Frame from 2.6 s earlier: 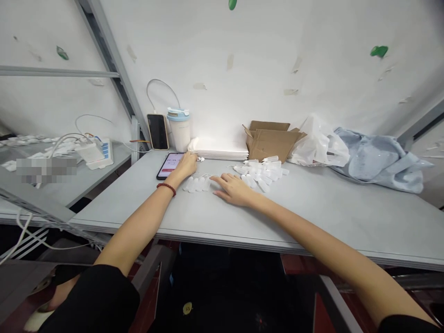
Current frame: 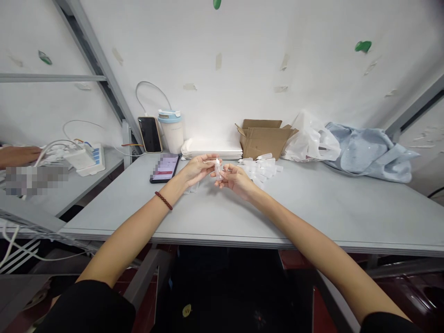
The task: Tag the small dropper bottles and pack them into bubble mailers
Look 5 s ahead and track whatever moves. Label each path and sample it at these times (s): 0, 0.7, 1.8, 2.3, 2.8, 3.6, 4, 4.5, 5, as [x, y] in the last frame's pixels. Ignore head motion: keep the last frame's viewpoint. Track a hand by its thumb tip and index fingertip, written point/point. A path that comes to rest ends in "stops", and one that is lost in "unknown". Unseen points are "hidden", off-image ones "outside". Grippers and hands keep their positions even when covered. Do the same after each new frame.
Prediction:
small white string tag: [217, 162] [217, 162] [216, 165] [215, 165] [217, 163] [216, 166] [230, 167] [229, 167] [217, 164]
left hand: [217, 163]/[218, 157] [218, 163]/[219, 159] [216, 162]/[219, 153] [221, 160]/[217, 169] [220, 164]/[216, 172] [220, 163]/[213, 171] [218, 166]/[216, 170] [220, 161]/[216, 171] [217, 167]/[218, 161]

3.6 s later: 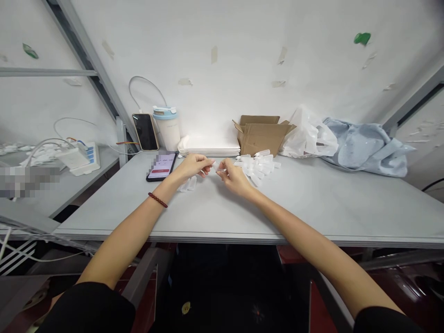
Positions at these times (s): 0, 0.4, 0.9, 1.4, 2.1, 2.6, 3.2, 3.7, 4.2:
small white string tag: [214, 164] [227, 164] [227, 164] [214, 162] [227, 164] [219, 165] [215, 163] [216, 161] [219, 164]
left hand: [217, 160]/[211, 169] [215, 163]/[214, 168] [217, 159]/[213, 168] [214, 164]/[216, 158] [218, 162]/[210, 169] [219, 164]/[216, 167] [218, 160]/[212, 170] [219, 159]/[213, 170] [223, 163]/[218, 169]
right hand: [220, 173]/[221, 170] [220, 167]/[224, 166] [219, 166]/[223, 165] [220, 165]/[225, 165] [219, 165]/[225, 164] [220, 162]/[223, 167] [223, 166]/[219, 163] [222, 164]/[219, 162] [226, 157]/[231, 168]

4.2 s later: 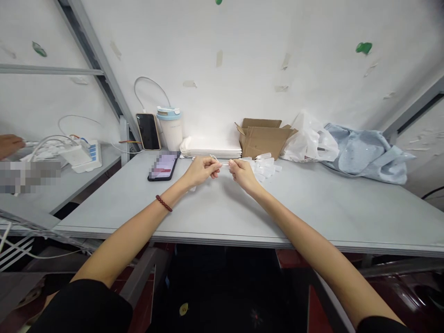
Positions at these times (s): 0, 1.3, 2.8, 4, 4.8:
small white string tag: hidden hidden [201, 156] [216, 162] [217, 165]
left hand: [225, 165]/[220, 171] [182, 160]/[183, 152] [204, 154]/[201, 155] [218, 162]/[215, 159] [220, 162]/[217, 164]
right hand: [228, 158]/[233, 169] [233, 165]/[229, 161] [226, 169]/[224, 168] [221, 168]/[226, 169] [221, 166]/[226, 170]

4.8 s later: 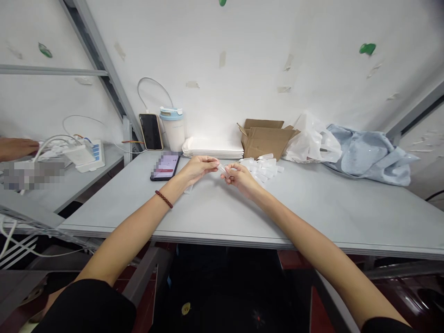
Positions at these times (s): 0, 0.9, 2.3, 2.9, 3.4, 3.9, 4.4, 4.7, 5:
small translucent dropper bottle: [223, 171] [226, 170] [227, 166] [228, 168] [228, 167] [230, 166] [236, 165] [253, 161] hidden
small white string tag: [219, 166] [222, 166] [222, 164] [225, 167] [225, 167] [228, 167] [232, 166] hidden hidden
left hand: [222, 163]/[219, 164] [224, 165]/[220, 169] [227, 167]/[226, 170] [228, 166]/[221, 177] [227, 166]/[222, 177] [229, 163]/[222, 177] [223, 165]/[220, 170] [183, 177]/[179, 178] [184, 182]/[181, 181]
right hand: [223, 167]/[228, 171] [226, 164]/[229, 166] [227, 161]/[233, 172] [228, 161]/[233, 170] [228, 159]/[235, 170] [230, 155]/[234, 168] [238, 154]/[239, 167] [249, 158]/[250, 157] [249, 158]/[251, 155]

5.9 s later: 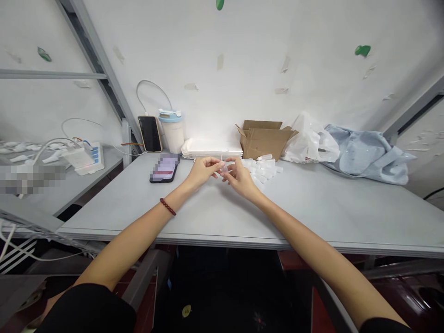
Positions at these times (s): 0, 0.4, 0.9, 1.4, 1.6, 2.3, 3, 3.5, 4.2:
small white string tag: hidden hidden [199, 161] [201, 163] [211, 167] [217, 168] stops
left hand: [226, 164]/[224, 166] [208, 159]/[210, 160] [199, 163]/[201, 160] [202, 165]/[205, 161] [214, 168]/[213, 164] [221, 166]/[218, 170] [221, 170]/[219, 166] [222, 162]/[215, 175] [223, 164]/[218, 176]

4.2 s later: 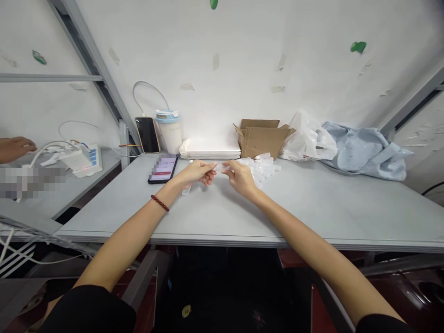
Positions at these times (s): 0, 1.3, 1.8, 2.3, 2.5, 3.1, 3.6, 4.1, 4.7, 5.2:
small translucent dropper bottle: [220, 167] [222, 169] [220, 167] [224, 168] [222, 167] [227, 172] [227, 168] [228, 169] [247, 163] hidden
left hand: [221, 163]/[215, 175] [224, 165]/[215, 174] [221, 162]/[214, 175] [225, 165]/[218, 175] [222, 164]/[218, 175] [228, 172]/[220, 181] [227, 168]/[222, 179] [225, 171]/[221, 179] [193, 165]/[198, 164] [191, 163]/[195, 160]
right hand: [224, 170]/[221, 167] [225, 166]/[225, 172] [224, 167]/[223, 169] [227, 160]/[230, 171] [224, 166]/[224, 170] [226, 163]/[232, 175] [228, 165]/[226, 168] [226, 160]/[236, 171] [247, 161]/[249, 159] [185, 187]/[201, 190]

